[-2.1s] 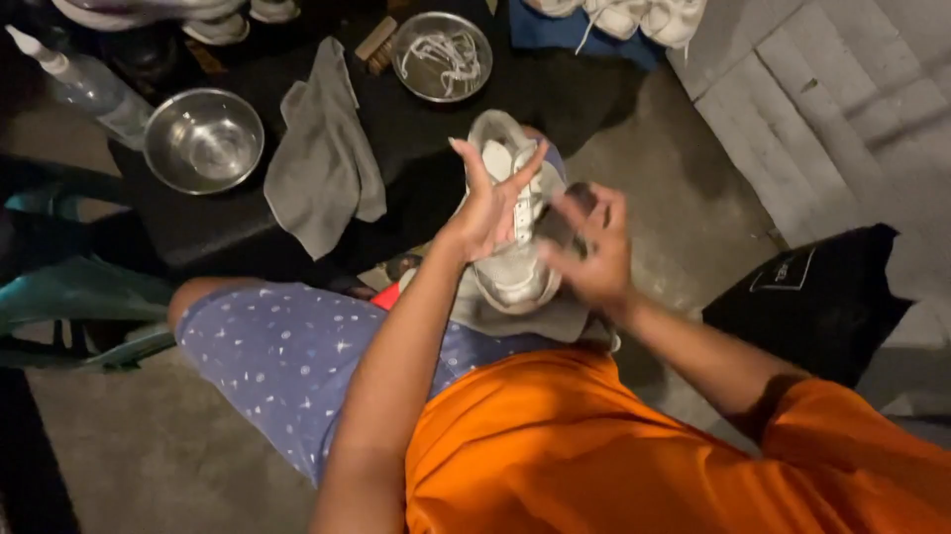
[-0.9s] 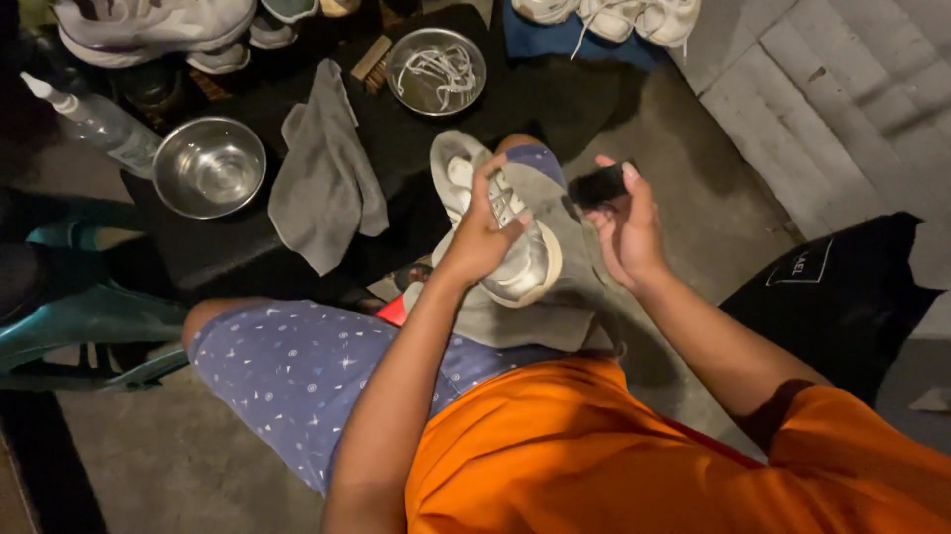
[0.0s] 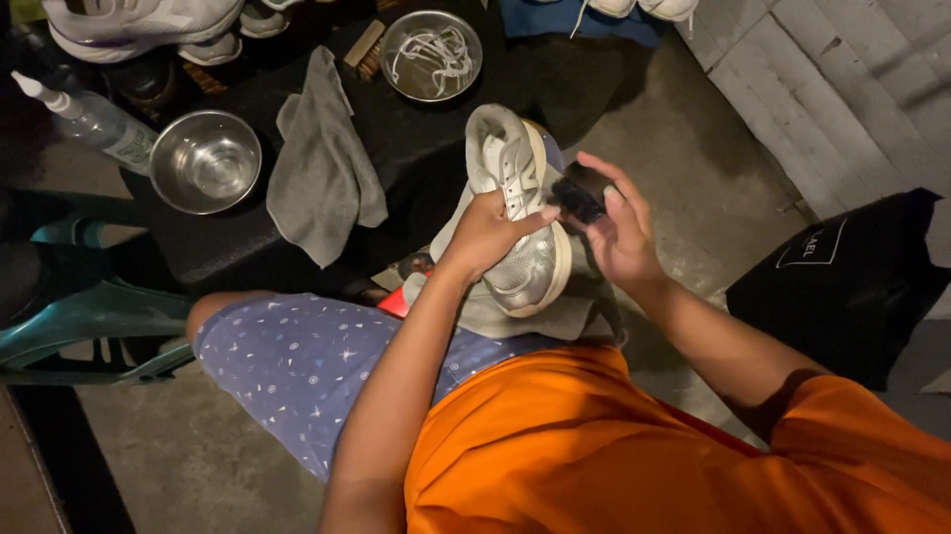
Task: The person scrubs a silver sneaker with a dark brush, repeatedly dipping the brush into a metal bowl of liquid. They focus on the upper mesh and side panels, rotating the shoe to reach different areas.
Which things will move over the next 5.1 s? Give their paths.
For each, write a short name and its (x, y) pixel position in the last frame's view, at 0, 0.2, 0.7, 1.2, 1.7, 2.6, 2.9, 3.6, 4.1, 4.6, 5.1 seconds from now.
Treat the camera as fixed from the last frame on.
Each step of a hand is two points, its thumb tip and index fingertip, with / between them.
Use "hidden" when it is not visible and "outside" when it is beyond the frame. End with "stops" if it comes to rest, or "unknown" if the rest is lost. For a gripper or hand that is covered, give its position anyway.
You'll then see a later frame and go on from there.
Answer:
dark scrubbing brush: (575, 200) (577, 199) (567, 215) (566, 255) (559, 255) (569, 206) (564, 222) (566, 205) (561, 245) (560, 258) (589, 175)
left hand: (559, 209)/(551, 201) (546, 220)/(546, 199) (547, 216)/(536, 192) (548, 219)/(535, 224) (542, 214)/(538, 212) (541, 200)/(540, 209) (540, 203)/(540, 204) (541, 205)/(542, 206) (537, 206)/(538, 212) (541, 206)/(542, 210) (529, 207)/(528, 188)
right hand: (610, 192)/(584, 159) (609, 190)/(586, 160) (557, 234)/(557, 181) (547, 305)/(543, 238) (534, 311)/(536, 245) (545, 229)/(558, 181) (539, 260)/(552, 203) (546, 228)/(559, 182) (537, 271)/(557, 204) (532, 302)/(537, 245) (592, 178)/(590, 140)

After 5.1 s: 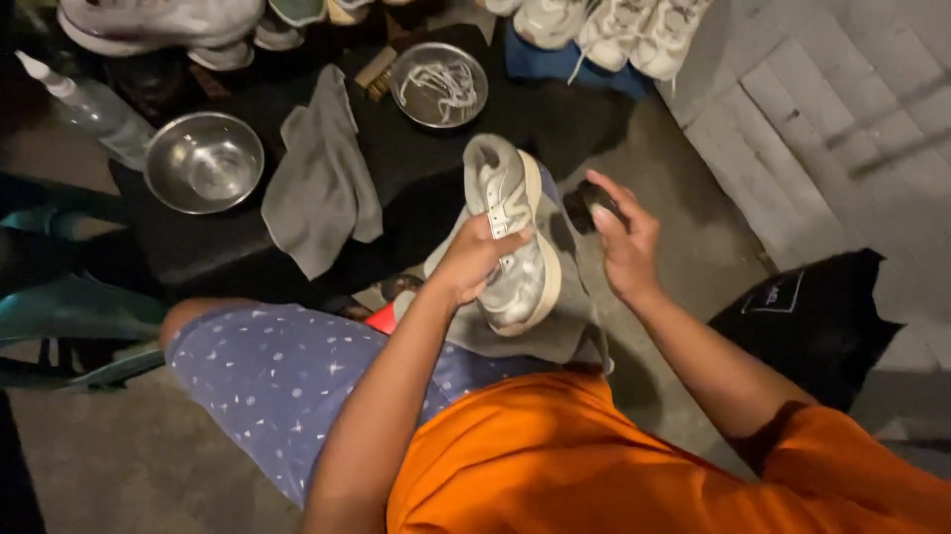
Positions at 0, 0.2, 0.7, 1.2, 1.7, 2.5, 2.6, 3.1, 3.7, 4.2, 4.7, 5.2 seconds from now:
silver sneaker: (514, 236) (513, 235) (508, 234) (509, 234) (513, 237) (499, 235) (488, 236) (488, 218) (490, 230) (508, 244) (495, 239) (493, 234)
dark scrubbing brush: (591, 206) (587, 205) (559, 273) (553, 253) (558, 242) (479, 81) (444, 81) (415, 82) (425, 69) (426, 73) (434, 82) (477, 44)
left hand: (533, 232)/(531, 214) (545, 263)/(532, 213) (520, 211)/(522, 213) (516, 210)/(522, 211) (521, 209)/(527, 212) (501, 217)/(458, 190) (487, 211)/(437, 181) (467, 193)/(434, 165) (456, 199)/(446, 174) (469, 223)/(462, 189) (430, 212)/(447, 178) (420, 208)/(453, 171)
right hand: (595, 209)/(594, 174) (615, 196)/(592, 174) (533, 316)/(540, 253) (526, 289)/(540, 229) (532, 263)/(549, 213) (465, 73)/(464, 62) (427, 96)/(428, 65) (432, 122)/(396, 30) (427, 105)/(420, 7) (425, 108)/(416, 4) (426, 108)/(434, 18) (493, 17)/(476, 29)

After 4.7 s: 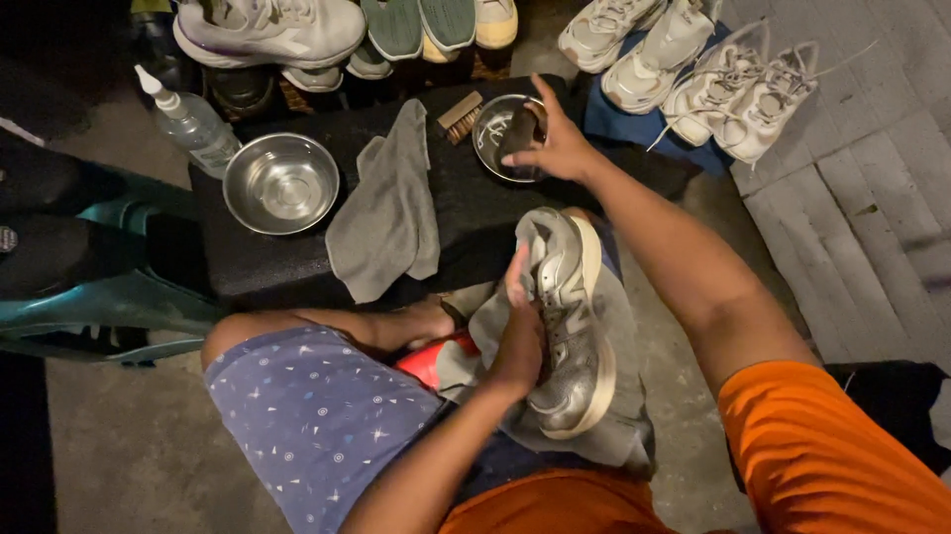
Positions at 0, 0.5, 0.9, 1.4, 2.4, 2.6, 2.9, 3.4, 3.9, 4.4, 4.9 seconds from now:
silver sneaker: (569, 323) (568, 319) (564, 313) (563, 314) (573, 319) (584, 325) (578, 321) (583, 331) (582, 323) (587, 327) (588, 329)
dark scrubbing brush: (519, 136) (583, 122) (620, 287) (609, 342) (613, 362) (640, 307) (627, 336) (635, 321) (639, 315) (625, 349) (620, 361)
left hand: (510, 288)/(524, 246) (501, 285)/(532, 241) (498, 267)/(524, 233) (509, 279)/(538, 237) (525, 286)/(557, 244) (526, 293)/(563, 248) (522, 289)/(563, 244) (532, 301)/(602, 274) (537, 290)/(603, 289) (535, 284)/(608, 296) (531, 276)/(624, 294)
right hand: (506, 161)/(531, 74) (611, 104)/(581, 104) (642, 291)/(603, 249) (584, 390)/(587, 318) (594, 332)/(615, 286) (607, 325)/(636, 277) (602, 366)/(622, 298) (604, 343)/(630, 290) (601, 336)/(626, 286) (601, 371)/(620, 316) (592, 400)/(604, 333)

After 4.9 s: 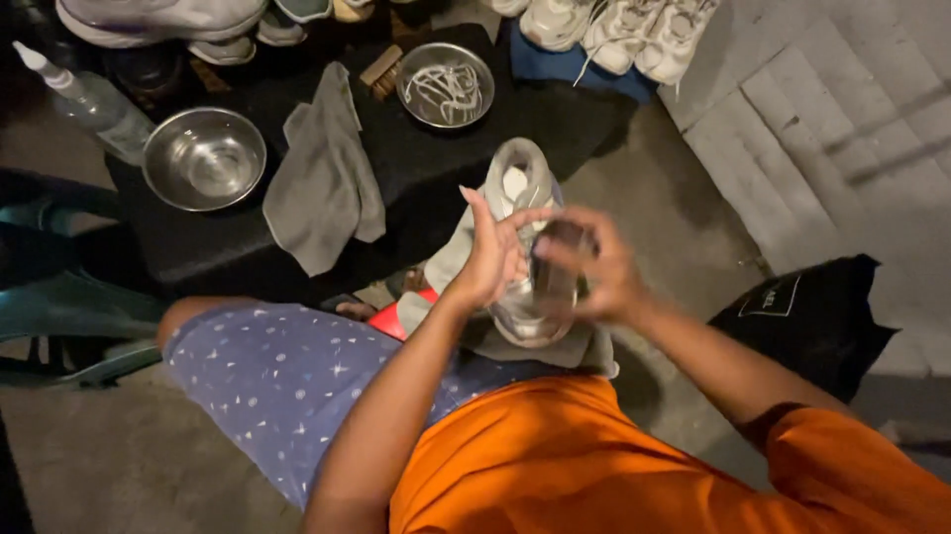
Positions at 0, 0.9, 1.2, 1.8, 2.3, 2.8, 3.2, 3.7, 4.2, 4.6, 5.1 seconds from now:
dark scrubbing brush: (559, 266) (573, 214) (580, 207) (557, 268) (564, 270) (569, 249) (558, 260) (557, 274) (548, 264) (562, 239) (550, 275)
left hand: (458, 193)/(558, 207) (447, 208)/(532, 196) (535, 230)/(519, 183) (529, 237)/(525, 214) (529, 232)/(521, 222) (529, 233)/(521, 226) (527, 235)/(519, 234) stops
right hand: (539, 309)/(540, 241) (553, 225)/(570, 181) (588, 205)/(584, 179) (533, 328)/(536, 259) (533, 308)/(545, 248) (541, 288)/(552, 224) (540, 297)/(546, 238) (531, 324)/(539, 260) (531, 315)/(534, 247) (539, 274)/(570, 204) (529, 329)/(529, 266)

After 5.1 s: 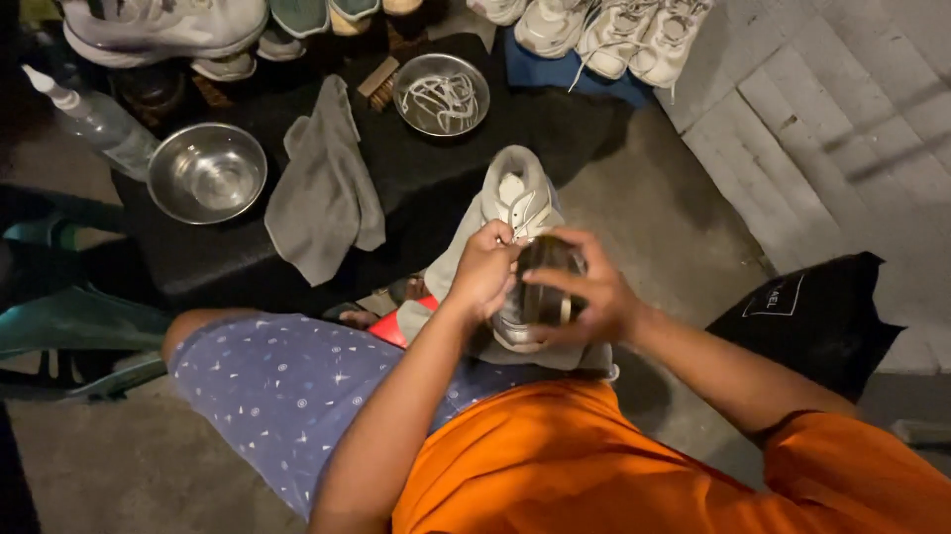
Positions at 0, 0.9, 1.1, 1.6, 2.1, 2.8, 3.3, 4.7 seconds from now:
dark scrubbing brush: (548, 280) (561, 244) (542, 280) (574, 227) (571, 224) (566, 233) (580, 209) (558, 258)
right hand: (529, 334)/(527, 272) (541, 278)/(542, 223) (533, 340)/(518, 282) (547, 265)/(554, 204) (546, 257)/(552, 206) (540, 270)/(544, 213) (546, 238)/(561, 187) (538, 301)/(537, 238)

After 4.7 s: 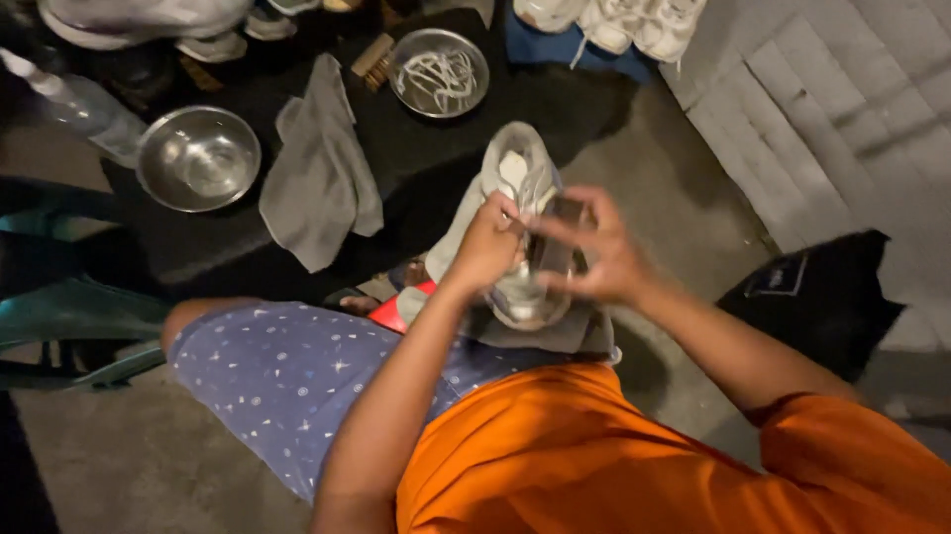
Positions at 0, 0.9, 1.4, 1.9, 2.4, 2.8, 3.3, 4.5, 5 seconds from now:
silver sneaker: (523, 225) (525, 232) (528, 235) (527, 237) (528, 235) (528, 237) (526, 238) (529, 241) (515, 245)
dark scrubbing brush: (559, 243) (602, 229) (587, 224) (557, 270) (565, 252) (581, 231) (568, 269) (534, 81) (417, 79)
left hand: (523, 219)/(519, 217) (549, 227)/(561, 217) (560, 228)/(573, 207) (498, 166)/(570, 214) (488, 154)/(574, 202) (476, 152)/(569, 202) (483, 159)/(575, 205) (459, 185)/(568, 210) (447, 186)/(553, 209)
right hand: (539, 288)/(538, 223) (632, 230)/(606, 195) (562, 261)/(569, 206) (530, 309)/(533, 251) (533, 294)/(545, 235) (548, 265)/(555, 216) (542, 313)/(544, 254) (510, 92)/(516, 67) (427, 114)/(397, 30)

